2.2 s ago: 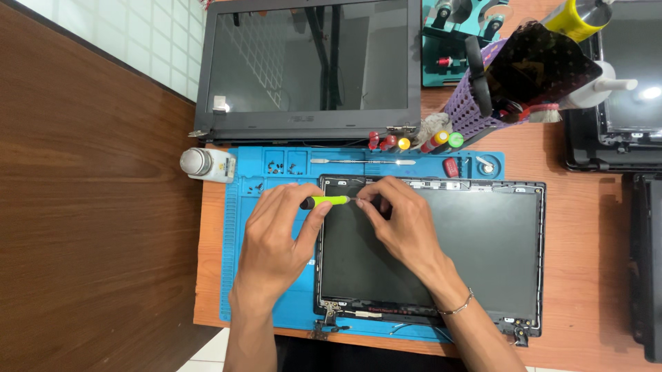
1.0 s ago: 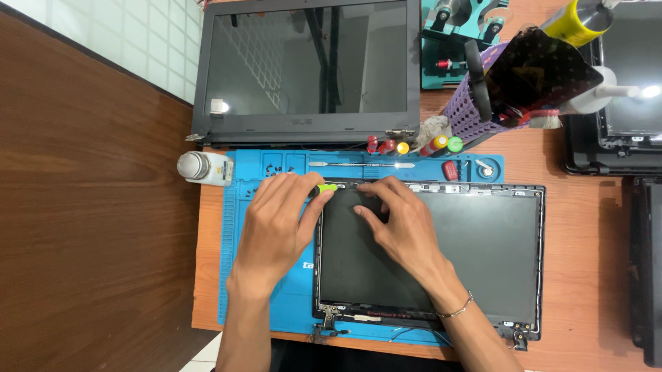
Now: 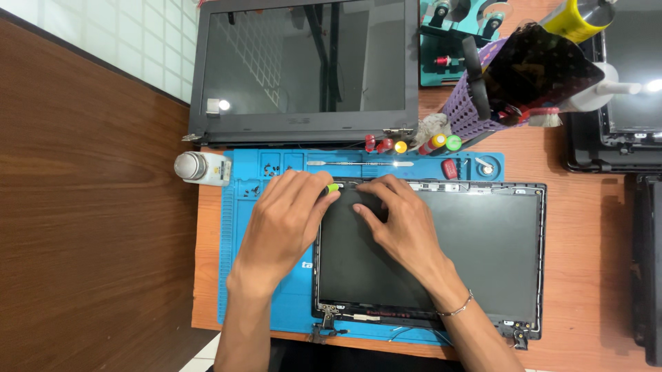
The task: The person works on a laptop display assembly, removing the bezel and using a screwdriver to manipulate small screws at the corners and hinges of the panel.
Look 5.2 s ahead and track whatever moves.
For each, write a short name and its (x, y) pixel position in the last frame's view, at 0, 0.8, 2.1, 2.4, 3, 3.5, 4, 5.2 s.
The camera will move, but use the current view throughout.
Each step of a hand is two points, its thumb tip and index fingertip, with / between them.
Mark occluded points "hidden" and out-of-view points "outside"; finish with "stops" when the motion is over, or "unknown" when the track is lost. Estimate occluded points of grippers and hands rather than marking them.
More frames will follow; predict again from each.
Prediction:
lime green screwdriver: (332, 188) (328, 185) (331, 191) (334, 204) (331, 203) (324, 195) (308, 183) hidden
left hand: (336, 196)/(326, 185) (330, 192)/(318, 180) (333, 199)/(320, 185) (339, 211)/(325, 196) (335, 208)/(319, 195) (324, 200)/(312, 187) (310, 187)/(299, 175) (333, 197)/(308, 193)

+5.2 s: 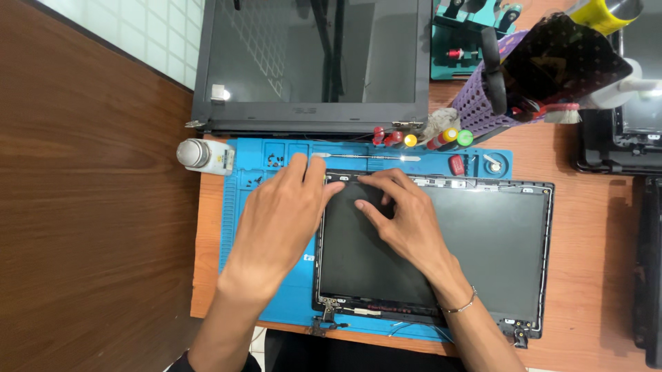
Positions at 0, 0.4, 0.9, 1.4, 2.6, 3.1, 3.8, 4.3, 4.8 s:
lime green screwdriver: hidden hidden hidden hidden hidden hidden (239, 205) (242, 235) (249, 247)
tiny screw: hidden hidden hidden hidden hidden hidden hidden (274, 213) (287, 230)
left hand: (336, 190)/(311, 185) (329, 177)/(307, 182) (308, 185)/(311, 175) (309, 181)/(306, 179) (319, 185)/(316, 180) (307, 184)/(307, 181) (229, 212)/(225, 214) (236, 240)/(233, 240) (233, 251)/(235, 252)
right hand: (358, 206)/(360, 178) (361, 202)/(363, 183) (364, 202)/(363, 186) (361, 205)/(362, 186) (361, 206)/(362, 186) (360, 206)/(359, 185) (324, 227)/(320, 197) (311, 233)/(305, 206) (292, 239)/(289, 216)

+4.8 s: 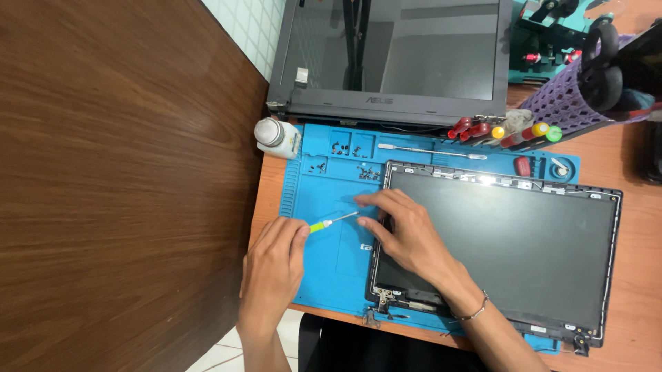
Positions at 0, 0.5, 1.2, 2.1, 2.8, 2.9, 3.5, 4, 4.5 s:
lime green screwdriver: (319, 226) (333, 225) (358, 225) (357, 226) (371, 213) (377, 213) (365, 206) (373, 187) (379, 192)
laptop display assembly without bezel: (492, 248) (492, 248) (492, 248) (492, 248) (492, 248) (492, 248) (492, 251) (505, 234) (515, 234)
tiny screw: (357, 213) (372, 213) (396, 215) (397, 217) (408, 195) (413, 193) hidden hidden hidden
left hand: (304, 228)/(303, 230) (320, 226)/(316, 231) (343, 225)/(340, 227) (347, 232)/(342, 228) (362, 214)/(359, 216) (370, 214)/(367, 214) (356, 209)/(370, 212) (364, 192)/(381, 197) (371, 193)/(382, 197)
right hand: (360, 223)/(358, 201) (374, 219)/(373, 212) (396, 222)/(395, 210) (400, 222)/(397, 212) (501, 216)/(514, 192) (561, 220)/(579, 197) (605, 248)/(620, 231) (618, 234)/(634, 213) (621, 239)/outside

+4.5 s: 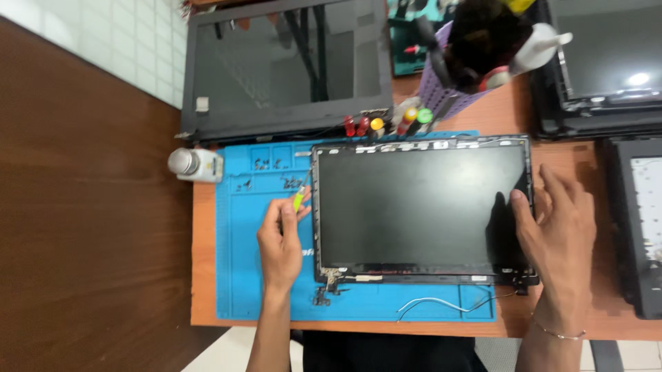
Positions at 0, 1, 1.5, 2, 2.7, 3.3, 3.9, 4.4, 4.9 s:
lime green screwdriver: (298, 200) (279, 283) (288, 285) (297, 283) hidden hidden hidden hidden hidden
left hand: (288, 203)/(304, 204) (271, 288)/(264, 289) (286, 293)/(274, 295) (294, 290)/(280, 295) (305, 301)/(315, 283) (308, 290)/(308, 289) (301, 284)/(302, 290) (310, 287)/(311, 287) (308, 291)/(310, 291)
right hand: (516, 196)/(544, 169) (349, 297)/(336, 275) (359, 293)/(338, 275) (356, 298)/(334, 275) (355, 297)/(340, 280) (353, 300)/(347, 286) (358, 299)/(342, 281) (358, 301)/(351, 287) (358, 300)/(350, 287)

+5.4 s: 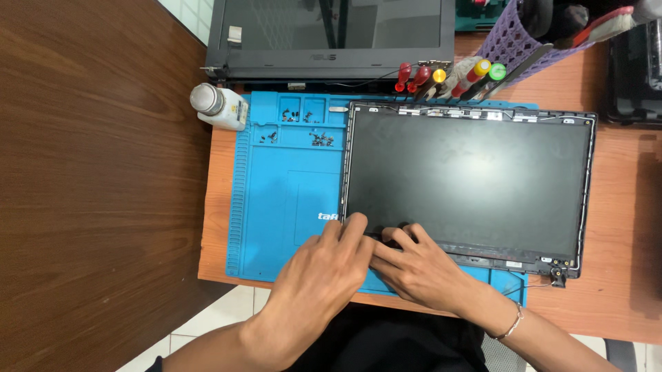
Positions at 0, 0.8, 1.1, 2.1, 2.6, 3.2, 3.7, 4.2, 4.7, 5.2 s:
left hand: (338, 256)/(342, 253) (329, 248)/(326, 254) (331, 243)/(330, 247) (328, 249)/(329, 244) (329, 256)/(331, 257) (330, 250)/(331, 251) (325, 248)/(324, 251) (318, 260)/(322, 250) (328, 255)/(329, 256) (326, 256)/(325, 259)
right hand: (379, 272)/(371, 257) (380, 270)/(367, 252) (381, 272)/(367, 251) (380, 271)/(363, 247) (382, 274)/(371, 255) (383, 272)/(370, 254) (377, 270)/(363, 244) stops

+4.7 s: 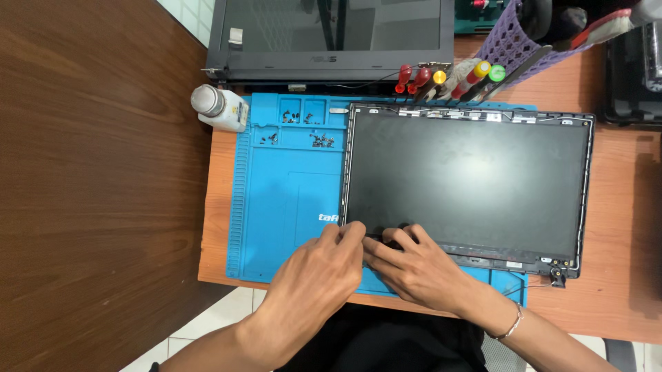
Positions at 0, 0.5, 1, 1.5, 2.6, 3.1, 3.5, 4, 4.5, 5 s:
lime green screwdriver: hidden hidden hidden hidden (301, 224) (255, 180) (255, 146) (257, 134) (273, 165) (300, 191)
tiny screw: hidden hidden hidden hidden hidden hidden hidden (279, 112) (316, 138) (345, 171)
left hand: (328, 255)/(329, 256) (325, 257)/(324, 259) (330, 252)/(331, 257) (327, 256)/(328, 251) (296, 231)/(283, 237) (253, 182)/(252, 180) (253, 152)/(250, 147) (255, 138)/(254, 135) (264, 167)/(265, 165) (290, 193)/(288, 191)
right hand: (378, 274)/(363, 247) (378, 273)/(364, 249) (377, 273)/(366, 250) (378, 269)/(363, 246) (377, 256)/(366, 241) (340, 187)/(339, 167) (330, 159)/(326, 139) (332, 155)/(329, 134) (333, 163)/(330, 131) (350, 182)/(344, 169)

